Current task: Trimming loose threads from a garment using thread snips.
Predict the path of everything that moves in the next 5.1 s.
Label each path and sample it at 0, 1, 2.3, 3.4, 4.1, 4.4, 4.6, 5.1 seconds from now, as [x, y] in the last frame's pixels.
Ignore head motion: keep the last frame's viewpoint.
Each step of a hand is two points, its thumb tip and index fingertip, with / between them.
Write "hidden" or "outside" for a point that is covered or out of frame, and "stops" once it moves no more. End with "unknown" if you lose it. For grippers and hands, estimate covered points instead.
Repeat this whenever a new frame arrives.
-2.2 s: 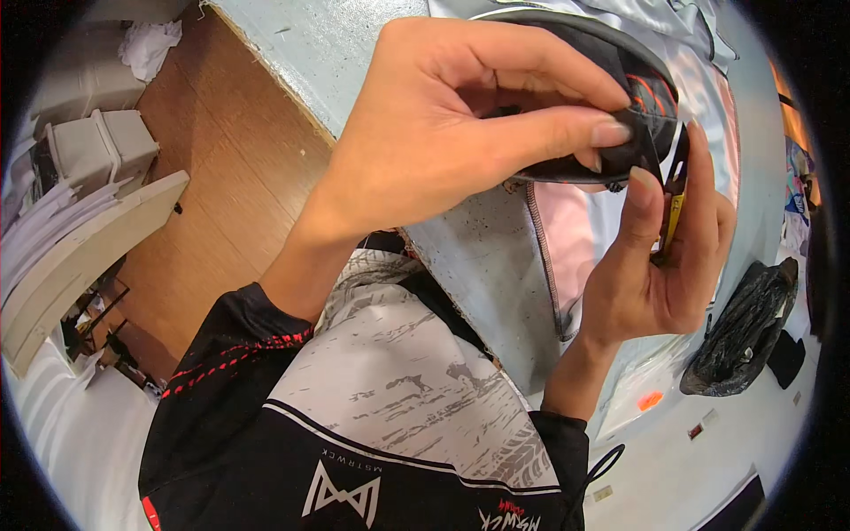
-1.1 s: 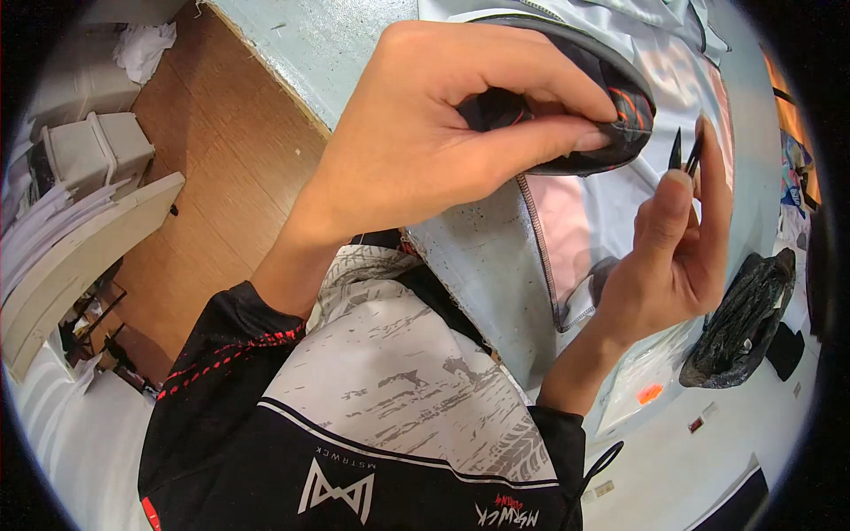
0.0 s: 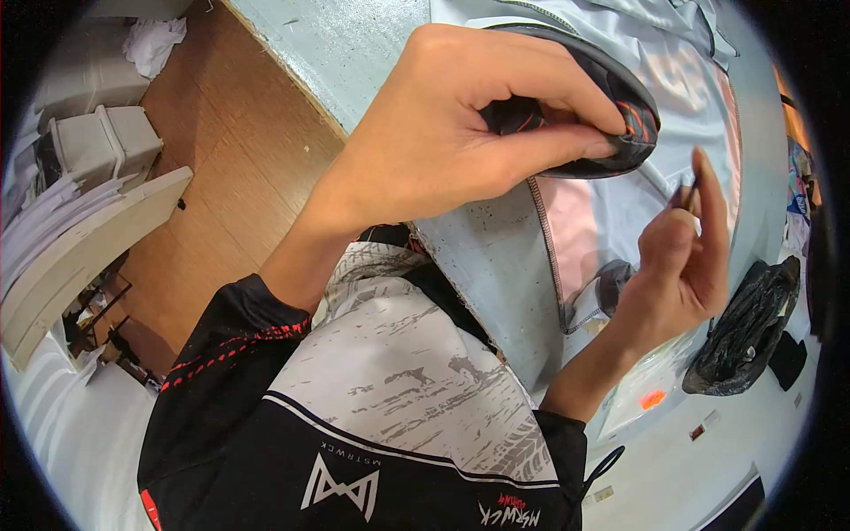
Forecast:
light gray inside-out jersey: [614, 157] [622, 158] [636, 132] [668, 217] [695, 246] [692, 242] [655, 209] [675, 218]
yellow and black thread snips: [688, 202] [700, 181] [470, 311] [729, 330] [732, 330] [724, 335] [736, 343] [732, 276]
left hand: [574, 144]/[604, 126] [582, 143]/[606, 130] [604, 9]/outside [567, 184]/[567, 192] [536, 197]/[538, 196] [548, 213]/[548, 196] [553, 215]/[550, 188] [521, 244]/[528, 197]
right hand: [674, 198]/[692, 156] [691, 184]/[703, 150] [471, 318]/[450, 291] [721, 278]/[752, 271] [729, 288]/[739, 293] [727, 294]/[732, 301] [741, 309]/[743, 309] [727, 253]/[720, 239]

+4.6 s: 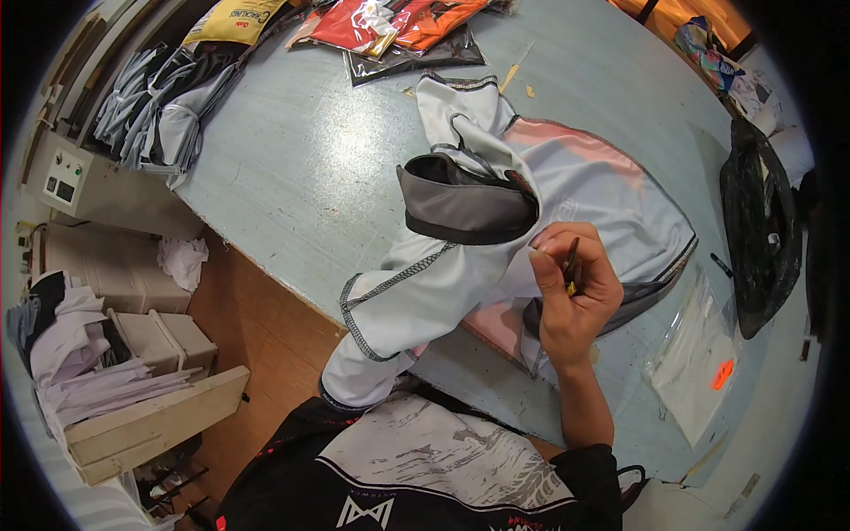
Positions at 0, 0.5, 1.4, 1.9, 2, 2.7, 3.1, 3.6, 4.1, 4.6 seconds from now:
light gray inside-out jersey: [511, 246] [506, 242] [494, 245] [500, 247] [503, 249] [485, 237] [486, 241] [459, 266] [475, 260] [485, 253]
yellow and black thread snips: [570, 272] [568, 231] [550, 233] [550, 240] [556, 240] [517, 261] [576, 233] [543, 158] [573, 178] [581, 174]
left hand: [430, 300]/[432, 286] [431, 328]/[425, 298] [465, 209]/[463, 169] [474, 201]/[491, 217] [471, 196]/[493, 215] [398, 168]/[424, 163] [401, 225]/[414, 221] [318, 239]/[311, 221] [390, 368]/[375, 327] [459, 150]/[455, 138]
right hand: [536, 251]/[545, 248] [540, 226]/[531, 224] [521, 227]/[516, 224] [518, 234]/[515, 230] [522, 232]/[519, 230] [493, 254]/[492, 259] [559, 219]/[545, 220] [525, 149]/[530, 140] [561, 168]/[574, 155] [566, 170]/[583, 151]

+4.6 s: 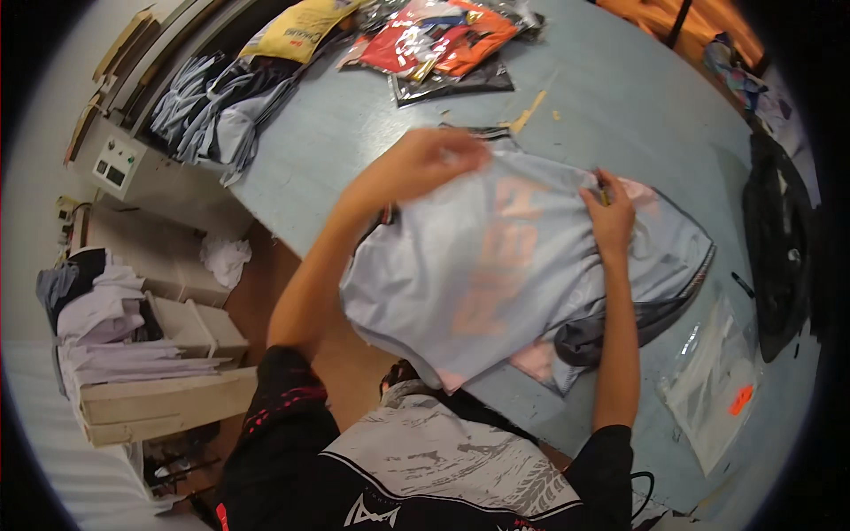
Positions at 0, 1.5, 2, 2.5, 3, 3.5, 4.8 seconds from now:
light gray inside-out jersey: [511, 265] [560, 222] [552, 222] [555, 211] [558, 219] [562, 221] [561, 232]
yellow and black thread snips: [602, 194] [648, 209] [662, 196] [668, 214] [661, 216] [661, 217] [683, 194]
left hand: [481, 164]/[480, 155] [529, 88]/[523, 86] [585, 185]/[596, 114] [576, 130]/[586, 86] [593, 147]/[600, 106] [591, 150]/[600, 109] [612, 201]/[616, 108]
right hand: [588, 190]/[604, 171] [609, 187]/[625, 178] [623, 180]/[637, 168] [619, 188]/[633, 173] [612, 193]/[626, 174] [624, 194]/[637, 191] [656, 181]/[653, 172]

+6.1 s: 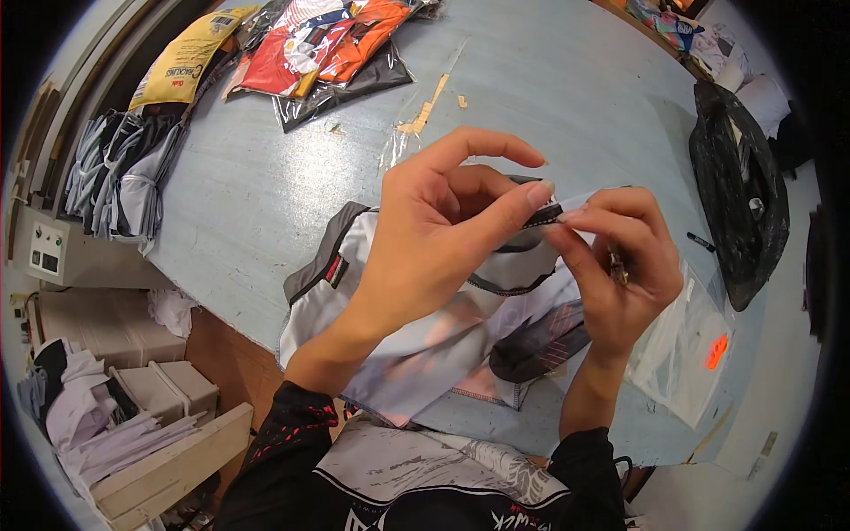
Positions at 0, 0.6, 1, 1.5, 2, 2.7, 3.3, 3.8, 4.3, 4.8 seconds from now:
light gray inside-out jersey: [458, 316] [455, 314] [462, 317] [449, 318] [446, 318] [450, 320] [449, 318] [446, 319] [443, 319] [439, 318]
yellow and black thread snips: [618, 268] [639, 249] [603, 255] [608, 256] [606, 255] [628, 246] [622, 236] [593, 250] [594, 262] [612, 261]
left hand: [540, 197]/[534, 155] [541, 198]/[534, 155] [535, 200]/[529, 158] [536, 200]/[530, 153] [537, 208]/[532, 159] [544, 243]/[558, 218] [543, 217]/[540, 206] [543, 218]/[546, 205] [542, 221]/[545, 204] [533, 183]/[532, 170]
right hand: [553, 233]/[577, 216] [575, 245]/[604, 226] [554, 232]/[571, 219] [548, 235]/[567, 217] [548, 230]/[570, 216] [578, 230]/[592, 219] [601, 255]/[602, 197] [580, 269]/[583, 215] [563, 286]/[574, 222] [579, 291]/[595, 220]

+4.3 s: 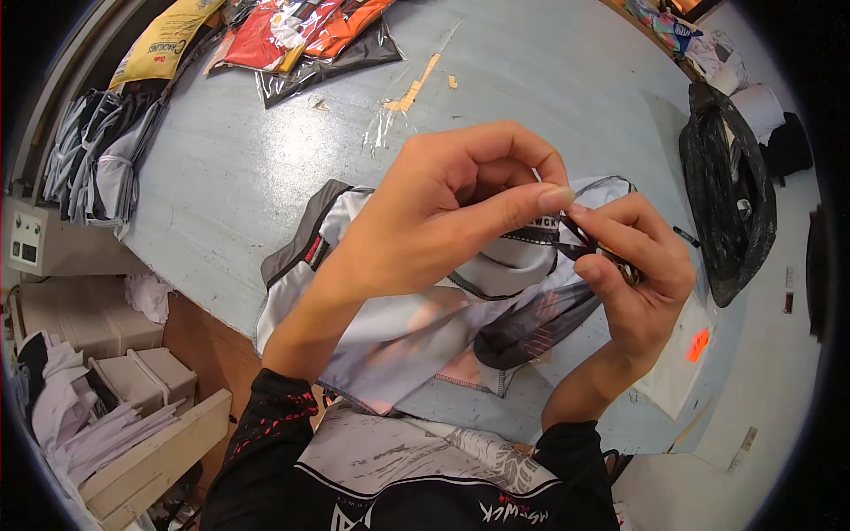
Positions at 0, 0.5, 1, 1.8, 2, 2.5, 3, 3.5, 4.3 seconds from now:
light gray inside-out jersey: [438, 303] [435, 303] [419, 304] [426, 305] [428, 304] [453, 302] [455, 302] [463, 303] [450, 302]
yellow and black thread snips: [598, 248] [615, 248] [577, 224] [638, 228] [649, 235] [695, 244] [707, 247] [717, 245] [718, 263]
left hand: [548, 202]/[550, 186] [542, 161]/[539, 148] [538, 146]/[532, 124] [530, 143]/[522, 128] [535, 149]/[520, 125] [551, 264]/[561, 250] [546, 268]/[558, 250] [527, 288]/[550, 238] [519, 245]/[545, 211]
right hand: [565, 271]/[579, 205] [581, 277]/[599, 205] [529, 254]/[525, 189] [577, 223]/[578, 209] [593, 230]/[597, 218] [642, 229]/[647, 209] [666, 228]/[663, 210] [694, 225]/[680, 209] [704, 239]/[701, 225]

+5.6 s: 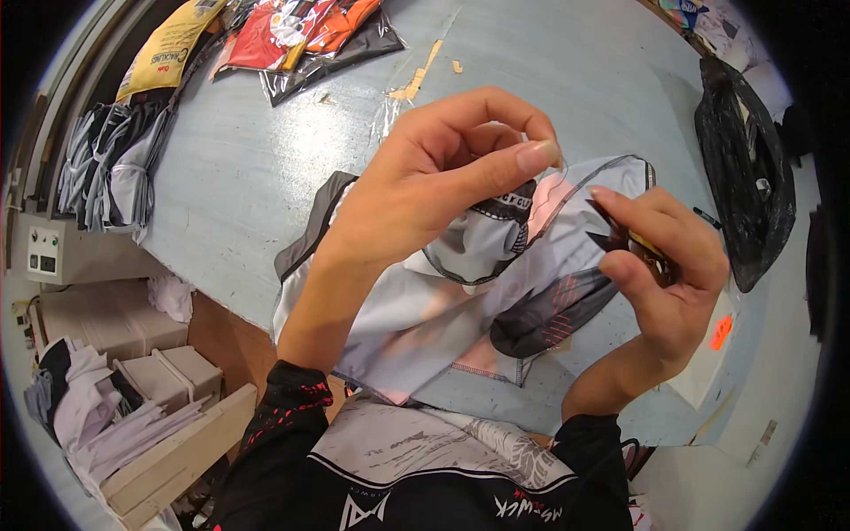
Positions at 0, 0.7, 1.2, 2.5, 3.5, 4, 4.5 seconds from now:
light gray inside-out jersey: [452, 289] [414, 293] [412, 296] [429, 305] [539, 296] [459, 240] [441, 236]
yellow and black thread snips: [635, 242] [582, 239] [563, 231] [559, 209] [686, 321] [763, 251] [609, 355]
left hand: [536, 156]/[539, 152] [516, 120]/[532, 127] [519, 109]/[530, 117] [500, 113]/[511, 111] [514, 324]/[523, 338] [316, 44]/[311, 35] [309, 101]/[298, 103]
right hand: [601, 275]/[605, 192] [534, 276]/[553, 179] [521, 261]/[546, 173] [495, 216]/[522, 163] [653, 238]/[667, 279] [739, 196]/[749, 214] [597, 354]/[611, 347]

